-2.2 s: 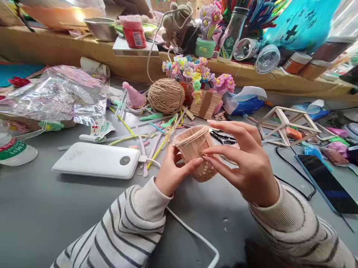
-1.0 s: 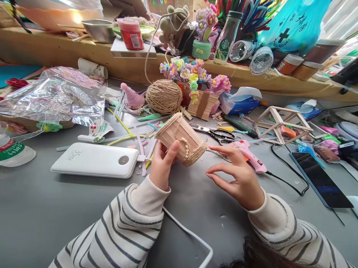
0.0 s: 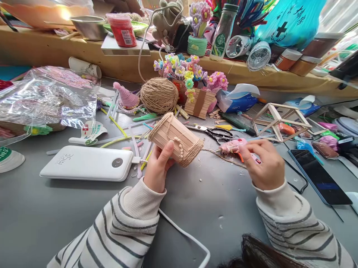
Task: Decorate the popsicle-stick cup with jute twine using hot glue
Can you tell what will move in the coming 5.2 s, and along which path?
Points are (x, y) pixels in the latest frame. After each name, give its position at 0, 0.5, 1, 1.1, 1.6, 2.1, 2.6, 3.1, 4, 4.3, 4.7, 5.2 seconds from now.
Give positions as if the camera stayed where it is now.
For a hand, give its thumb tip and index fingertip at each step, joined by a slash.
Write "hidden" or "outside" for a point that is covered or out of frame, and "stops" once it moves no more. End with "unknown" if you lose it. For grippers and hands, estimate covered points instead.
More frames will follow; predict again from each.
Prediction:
popsicle-stick cup with twine trim: (176, 139) (173, 140) (185, 146) (185, 146) (188, 150) stops
pink hot glue gun: (238, 147) (238, 148) (257, 130) (257, 126) (239, 120) (236, 121) (235, 122) (235, 121) (235, 121) (235, 120) (235, 120) (242, 120)
left hand: (173, 139)/(172, 133) (164, 136)/(173, 132) (187, 151)/(179, 138) (187, 153)/(177, 138) (189, 155)/(178, 138) (190, 156)/(180, 139) stops
right hand: (241, 149)/(239, 151) (229, 156)/(242, 151) (253, 138)/(262, 133) (252, 134)/(260, 130) (234, 134)/(248, 119) (231, 135)/(247, 120) (232, 136)/(247, 120) (231, 136)/(245, 122) (233, 135)/(244, 119) (232, 136)/(246, 120) (232, 135)/(247, 120) (235, 136)/(253, 119)

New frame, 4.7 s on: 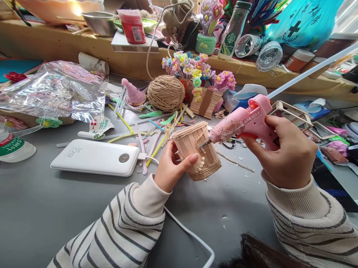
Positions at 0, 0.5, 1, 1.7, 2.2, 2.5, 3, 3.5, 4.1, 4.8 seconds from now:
popsicle-stick cup with twine trim: (196, 150) (196, 150) (196, 150) (196, 149) (194, 151) (194, 152) (199, 158) (200, 158) (204, 160) (206, 161)
pink hot glue gun: (246, 120) (253, 120) (260, 121) (266, 110) (258, 126) (249, 136) (256, 134) stops
left hand: (198, 153)/(187, 138) (198, 152)/(188, 139) (198, 152)/(187, 139) (194, 154)/(188, 138) (182, 161)/(187, 138) (181, 161)/(188, 138) (191, 163)/(193, 140) (195, 161)/(193, 140) (201, 164)/(198, 139) (206, 166)/(202, 139)
right hand: (240, 135)/(257, 120) (243, 136)/(265, 119) (247, 137)/(273, 116) (255, 125)/(278, 110) (256, 135)/(265, 132) (246, 144)/(259, 143) (229, 159)/(218, 134) (232, 159)/(225, 150) (233, 154)/(224, 154) (236, 161)/(227, 160)

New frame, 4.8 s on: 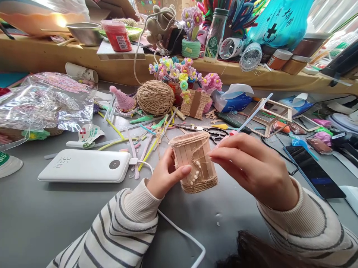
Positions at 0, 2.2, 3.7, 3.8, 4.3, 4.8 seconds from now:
popsicle-stick cup with twine trim: (194, 162) (181, 161) (192, 161) stops
left hand: (192, 166)/(190, 140) (154, 159)/(180, 150) (184, 164)/(187, 144) (185, 164)/(187, 144) (189, 164)/(189, 145) (188, 162)/(189, 146)
right hand: (219, 159)/(210, 158) (241, 127)/(239, 125) (217, 155)/(209, 153) (216, 156)/(209, 154) (220, 151)/(215, 152) (217, 152)/(214, 153)

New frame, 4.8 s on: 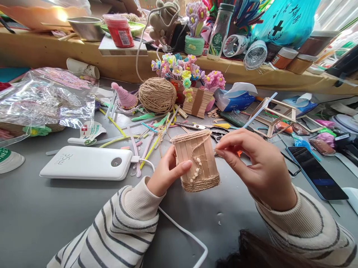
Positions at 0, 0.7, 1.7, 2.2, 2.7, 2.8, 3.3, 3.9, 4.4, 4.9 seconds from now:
popsicle-stick cup with twine trim: (195, 160) (191, 158) (188, 152) (172, 138) (175, 139) stops
left hand: (191, 161)/(191, 144) (180, 161)/(188, 142) (190, 156)/(182, 134) (169, 139)/(168, 131) (172, 140)/(171, 132) stops
right hand: (221, 151)/(218, 152) (222, 144)/(220, 146) (213, 159)/(208, 160) (203, 175)/(202, 179) (205, 179)/(200, 178) (205, 180)/(199, 179) (205, 180)/(200, 180) (203, 181)/(199, 178) stops

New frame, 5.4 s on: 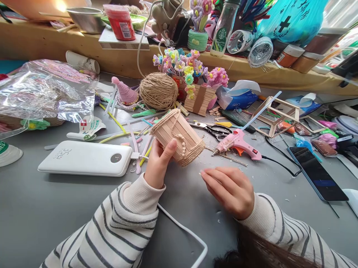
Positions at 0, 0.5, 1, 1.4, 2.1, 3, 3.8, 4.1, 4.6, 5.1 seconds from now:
popsicle-stick cup with twine trim: (177, 137) (180, 141) (180, 142) (181, 143) (180, 142) (186, 146) (187, 147) (187, 147) (179, 141) (176, 140)
small white pearl bead: (200, 173) (201, 138) (192, 141) (190, 142) (189, 142) (183, 141) (189, 144) (189, 144) hidden hidden
left hand: (176, 138)/(172, 131) (187, 147)/(175, 135) (191, 151)/(175, 136) (189, 151)/(173, 136) (189, 150)/(173, 135) (183, 146)/(180, 132) (184, 146)/(181, 134) (185, 146)/(181, 135) (185, 149)/(170, 133) (184, 149)/(168, 134)
right hand: (208, 181)/(202, 177) (207, 147)/(202, 144) (195, 151)/(193, 145) (196, 153)/(191, 147) (193, 151)/(191, 146) (214, 164)/(188, 142) (213, 161)/(193, 145) (212, 161)/(192, 146) (192, 181)/(185, 140) (187, 181)/(182, 141)

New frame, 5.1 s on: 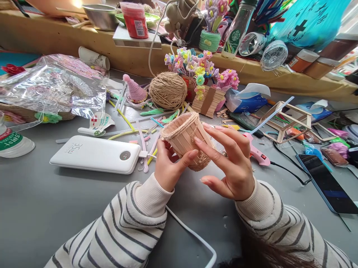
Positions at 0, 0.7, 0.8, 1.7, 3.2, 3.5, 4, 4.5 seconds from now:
popsicle-stick cup with twine trim: (187, 141) (187, 141) (188, 141) (196, 148) (197, 148) (196, 149) (195, 151) (194, 147)
left hand: (196, 150)/(178, 134) (195, 150)/(180, 135) (195, 149)/(180, 136) (196, 148)/(190, 134) (194, 149)/(190, 134) (193, 148)/(189, 129) (183, 151)/(188, 133) (195, 148)/(189, 129)
right hand: (201, 183)/(196, 142) (203, 179)/(196, 144) (204, 179)/(198, 142) (217, 150)/(213, 150) (224, 144)/(217, 145) (226, 142)/(220, 143) (232, 135)/(227, 133) (214, 155)/(210, 151)

